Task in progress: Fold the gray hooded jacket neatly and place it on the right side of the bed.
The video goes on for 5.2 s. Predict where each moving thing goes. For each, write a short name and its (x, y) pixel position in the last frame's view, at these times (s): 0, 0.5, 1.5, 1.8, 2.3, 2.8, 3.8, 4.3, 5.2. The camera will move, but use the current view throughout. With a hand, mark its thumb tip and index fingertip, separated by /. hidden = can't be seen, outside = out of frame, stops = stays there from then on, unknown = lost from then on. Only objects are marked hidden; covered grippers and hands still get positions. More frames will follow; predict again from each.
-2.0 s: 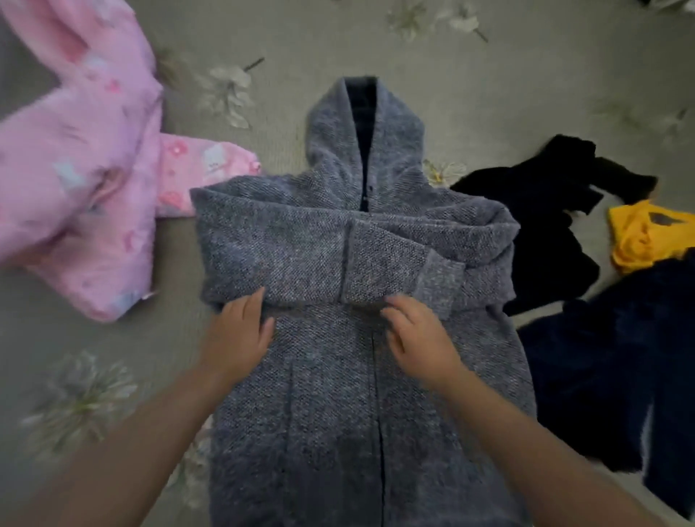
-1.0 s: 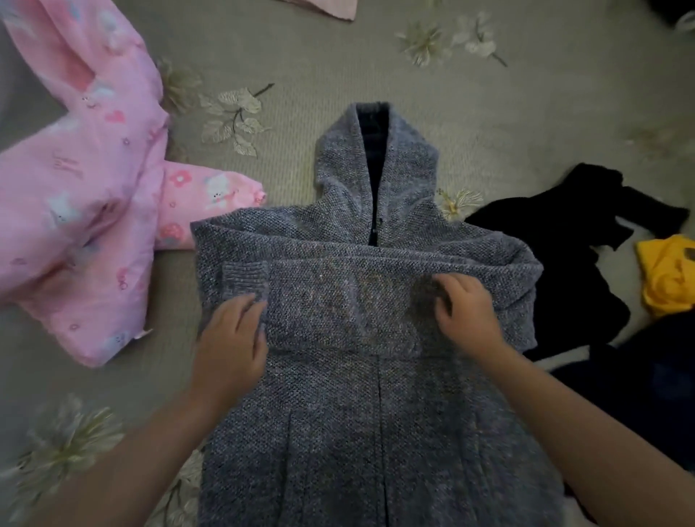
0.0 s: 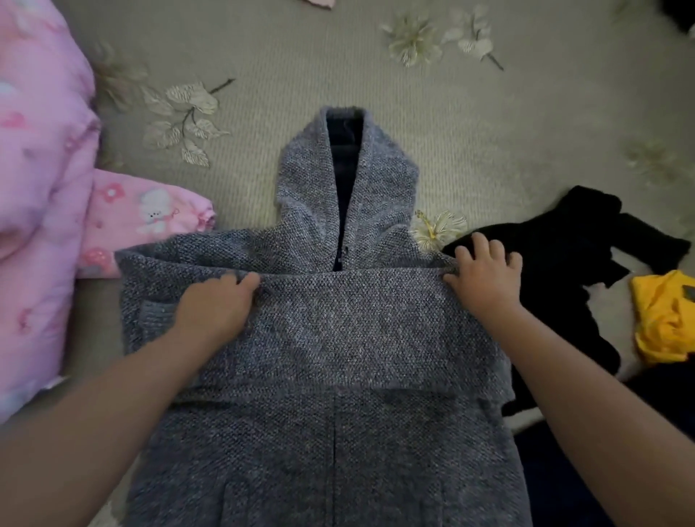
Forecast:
gray hooded jacket: (331, 397) (331, 396) (322, 380) (331, 461) (327, 458) (334, 464) outside outside outside
left hand: (251, 285)/(252, 270) (241, 284)/(241, 258) (245, 267)/(245, 253) (241, 304)/(233, 289) (301, 433)/(307, 391) outside outside outside outside
right hand: (443, 273)/(461, 248) (440, 263)/(452, 249) (396, 277)/(367, 270) (447, 411)/(426, 409) (372, 477)/(375, 434) outside outside outside outside

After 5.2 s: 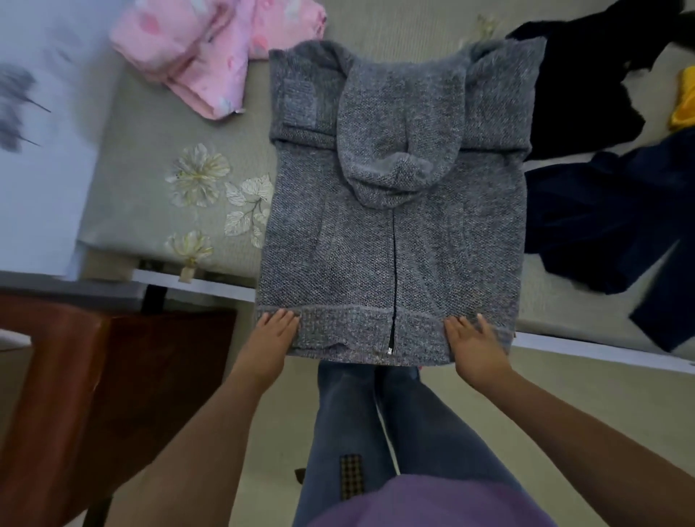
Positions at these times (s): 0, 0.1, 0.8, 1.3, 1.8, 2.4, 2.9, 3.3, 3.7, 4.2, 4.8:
gray hooded jacket: (396, 201) (396, 197) (399, 80) (391, 113) (393, 114) (389, 126) (396, 133) (400, 135) (430, 98) outside hidden
left hand: (276, 336)/(297, 302) (278, 324)/(297, 289) (296, 1)/(298, 13) (339, 66)/(335, 46) (325, 65)/(330, 51) (368, 83)/(376, 68) (362, 107)/(361, 95) (337, 125)/(346, 81) (331, 101)/(366, 50) unknown
right hand: (457, 344)/(446, 309) (477, 327)/(464, 288) outside (437, 90)/(451, 71) (506, 70)/(512, 46) (449, 75)/(434, 52) (439, 124)/(451, 107) (467, 129)/(461, 83) (537, 108)/(543, 46) unknown

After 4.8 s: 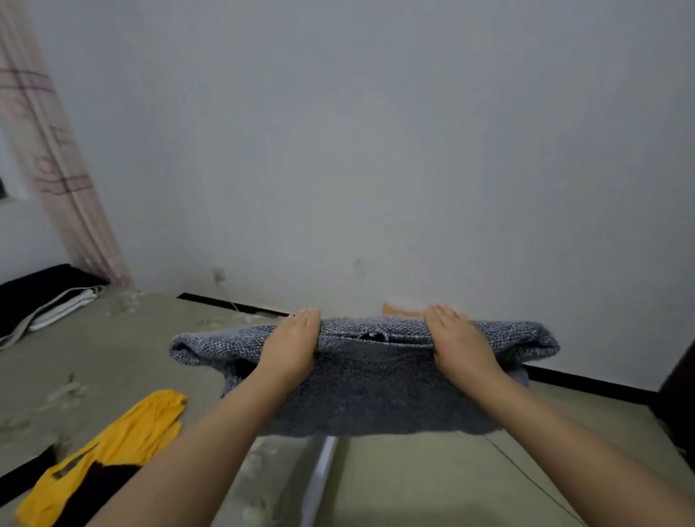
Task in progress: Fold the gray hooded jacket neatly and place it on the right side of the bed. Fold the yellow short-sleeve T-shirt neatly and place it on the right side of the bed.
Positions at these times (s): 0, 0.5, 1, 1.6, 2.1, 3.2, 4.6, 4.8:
gray hooded jacket: (371, 372) (376, 255) (389, 227) (334, 202) (277, 202) (116, 230) (29, 287) (55, 298)
left hand: (302, 335)/(319, 298) (343, 225)/(359, 205) (361, 206)/(369, 195) (309, 188)/(311, 181) (253, 192)/(248, 183) (85, 227)/(72, 221) (40, 288)/(25, 293) (54, 301)/(44, 309)
right hand: (441, 337)/(420, 294) (426, 233)/(417, 214) (417, 205)/(412, 197) (351, 183)/(342, 177) (285, 185)/(277, 183) (118, 216)/(101, 213) (46, 283)/(34, 289) (61, 290)/(44, 295)

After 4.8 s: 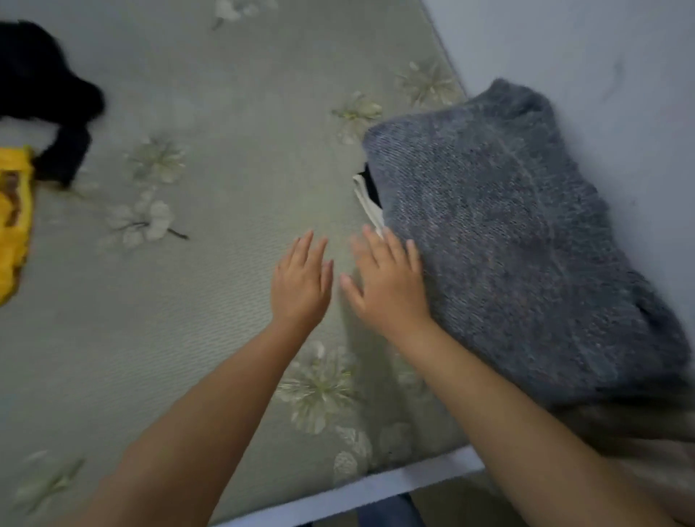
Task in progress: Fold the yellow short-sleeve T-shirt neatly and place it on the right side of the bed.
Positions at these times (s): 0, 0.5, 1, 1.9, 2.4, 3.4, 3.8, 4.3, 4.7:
yellow short-sleeve T-shirt: (13, 217) (13, 217) (13, 217) (0, 280) (62, 354) (122, 428) (113, 425) (120, 434) (122, 425)
left hand: (325, 256)/(317, 235) outside outside outside (54, 447)/(54, 407) (89, 506)/(63, 517) (41, 497)/(15, 500) (60, 504)/(63, 500) (74, 469)/(63, 489)
right hand: (341, 277)/(352, 241) (29, 331)/(41, 296) outside outside (199, 496)/(195, 484) (217, 472)/(221, 462) (138, 468)/(140, 430) (194, 516)/(192, 522) (197, 499)/(205, 499)

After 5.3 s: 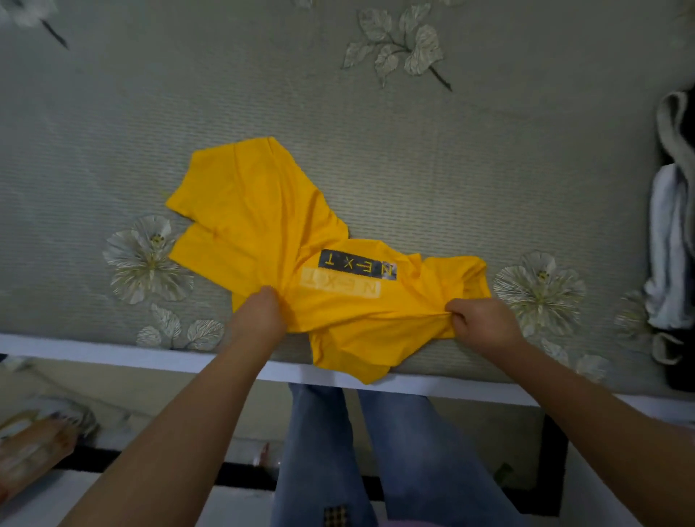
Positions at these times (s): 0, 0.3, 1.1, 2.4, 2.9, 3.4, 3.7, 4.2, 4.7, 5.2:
yellow short-sleeve T-shirt: (315, 266) (337, 270) (394, 308) hidden hidden hidden hidden hidden hidden hidden
left hand: (273, 313)/(269, 303) (350, 301)/(351, 291) (437, 290)/(440, 274) unknown
right hand: (456, 320)/(450, 323) (514, 276)/(497, 278) (518, 352)/(539, 336) unknown

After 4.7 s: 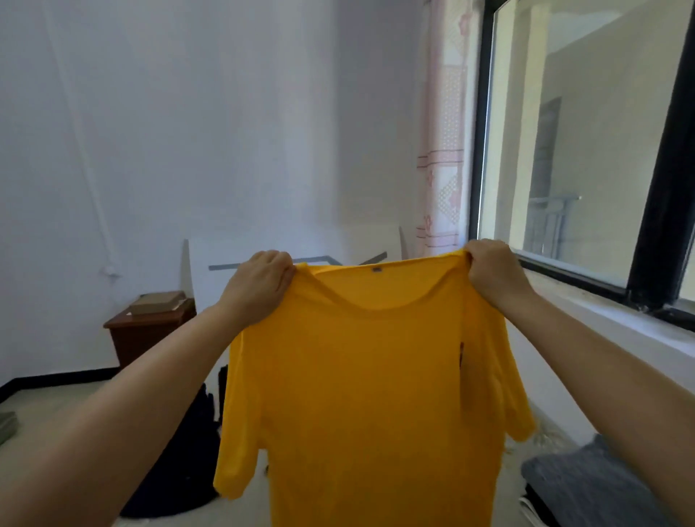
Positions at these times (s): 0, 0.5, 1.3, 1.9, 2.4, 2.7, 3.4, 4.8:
yellow short-sleeve T-shirt: (375, 407) (365, 469) outside outside outside outside outside outside
left hand: (290, 262)/(286, 274) (255, 341)/(251, 341) (252, 494)/(249, 512) outside outside outside outside outside
right hand: (467, 248)/(463, 260) (474, 311)/(481, 310) (422, 465)/(431, 478) outside outside outside outside outside

